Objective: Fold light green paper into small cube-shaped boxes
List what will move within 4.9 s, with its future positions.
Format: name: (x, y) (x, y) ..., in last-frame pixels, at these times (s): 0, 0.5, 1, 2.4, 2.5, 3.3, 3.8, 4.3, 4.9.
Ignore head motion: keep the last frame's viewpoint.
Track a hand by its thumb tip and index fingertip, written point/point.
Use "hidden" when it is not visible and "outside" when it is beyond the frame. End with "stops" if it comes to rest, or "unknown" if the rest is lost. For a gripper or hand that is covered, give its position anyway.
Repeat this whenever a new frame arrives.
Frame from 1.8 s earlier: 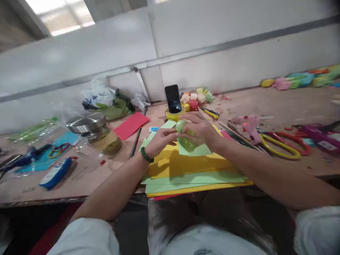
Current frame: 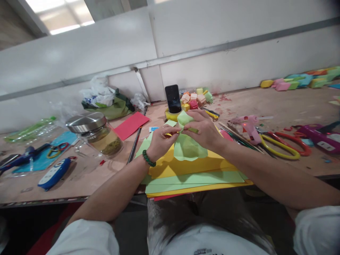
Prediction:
light green origami paper: (187, 140) (187, 141) (187, 141) (186, 147) (186, 147) (184, 140) stops
left hand: (179, 134)/(182, 132) (178, 134)/(181, 133) (181, 136)/(178, 127) (182, 140)/(179, 139) (182, 141)/(178, 140) (179, 133)/(185, 124) (179, 134)/(177, 133) (179, 137)/(176, 138) (176, 132)/(173, 133)
right hand: (181, 130)/(182, 131) (181, 133)/(184, 134) (181, 132)/(184, 136) (185, 137)/(179, 128) (185, 137)/(182, 135) (188, 135)/(184, 138) (184, 131)/(184, 132) (184, 130)/(187, 135) (188, 121)/(189, 122)

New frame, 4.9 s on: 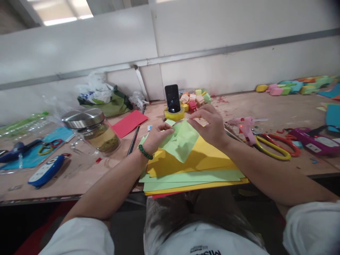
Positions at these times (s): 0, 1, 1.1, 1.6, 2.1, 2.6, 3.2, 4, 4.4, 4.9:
light green origami paper: (181, 140) (182, 140) (182, 140) (183, 143) (191, 141) (191, 140) (189, 140) (186, 132) (186, 133) (181, 137)
left hand: (176, 131)/(172, 132) (178, 130)/(184, 128) (178, 130)/(183, 129) (178, 133)/(181, 132) (177, 126)/(187, 129) (183, 140)/(188, 133) (185, 135)/(184, 135) (183, 137)/(185, 124) (177, 126)/(183, 121) (175, 131)/(178, 127)
right hand: (188, 120)/(189, 121) (186, 129)/(183, 132) (185, 130)/(183, 132) (182, 132)/(186, 135) (185, 130)/(186, 134) (188, 132)/(189, 135) (187, 131)/(188, 134) (185, 132)/(181, 133) (186, 132)/(181, 132) (185, 128)/(189, 133)

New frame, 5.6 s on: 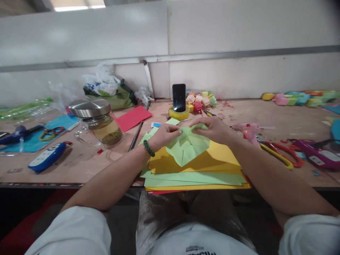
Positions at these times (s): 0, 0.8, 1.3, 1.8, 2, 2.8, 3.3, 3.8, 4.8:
light green origami paper: (186, 145) (186, 148) (187, 149) (188, 151) (189, 152) (187, 142) (185, 130) stops
left hand: (183, 132)/(182, 137) (184, 134)/(187, 134) (186, 133)/(185, 135) (190, 137)/(189, 138) (191, 138)/(188, 139) (183, 134)/(181, 130) (174, 133)/(177, 133) (178, 131)/(181, 135) (173, 131)/(179, 128)
right hand: (193, 130)/(190, 129) (192, 138)/(189, 139) (191, 134)/(189, 134) (192, 134)/(188, 136) (191, 134)/(189, 137) (197, 129)/(198, 134) (190, 128)/(189, 125) (190, 127)/(187, 130) (190, 127)/(190, 131)

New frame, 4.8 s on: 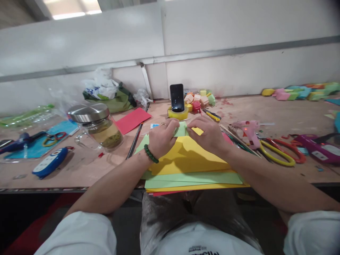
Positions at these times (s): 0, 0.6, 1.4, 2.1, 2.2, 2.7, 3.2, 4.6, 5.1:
left hand: (172, 132)/(177, 129) (174, 128)/(178, 131) (176, 130)/(178, 132) (179, 132)/(180, 133) (179, 131)/(180, 133) (177, 131)/(179, 129) (179, 135)/(182, 139) (175, 131)/(182, 128) (172, 130)/(184, 128)

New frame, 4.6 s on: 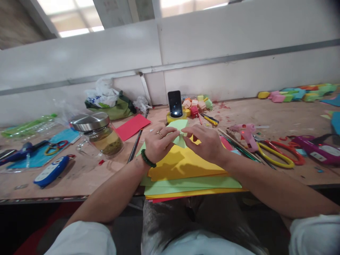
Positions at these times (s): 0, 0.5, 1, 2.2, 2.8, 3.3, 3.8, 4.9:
light green origami paper: (180, 133) (182, 141) (185, 143) (188, 135) (188, 135) (187, 140) (188, 147) (191, 150)
left hand: (173, 137)/(180, 133) (170, 136)/(182, 133) (175, 140)/(186, 136) (177, 138)/(181, 138) (178, 138)/(184, 134) (184, 144)/(187, 136) (182, 144)/(189, 140) (186, 143)/(189, 138)
right hand: (186, 135)/(182, 135) (185, 137)/(184, 141) (187, 133)/(183, 136) (196, 131)/(188, 131) (196, 131)/(188, 131) (195, 134)/(188, 135) (193, 134)/(187, 135) (196, 136)/(184, 127)

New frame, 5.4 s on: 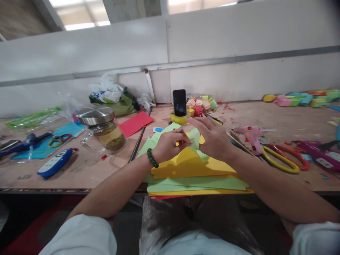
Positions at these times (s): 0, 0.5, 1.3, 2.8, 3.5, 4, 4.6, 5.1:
left hand: (189, 142)/(190, 145) (190, 138)/(192, 135) (187, 141)/(197, 131) (188, 141)/(196, 136) (191, 143)/(192, 141) (195, 145)/(188, 142) (186, 144)/(190, 141) (184, 143)/(192, 136)
right hand: (199, 135)/(185, 120) (203, 136)/(192, 136) (200, 132)/(196, 133) (207, 131)/(192, 117) (202, 131)/(192, 118) (201, 130)/(190, 115) (195, 131)/(191, 114) (199, 130)/(193, 127)

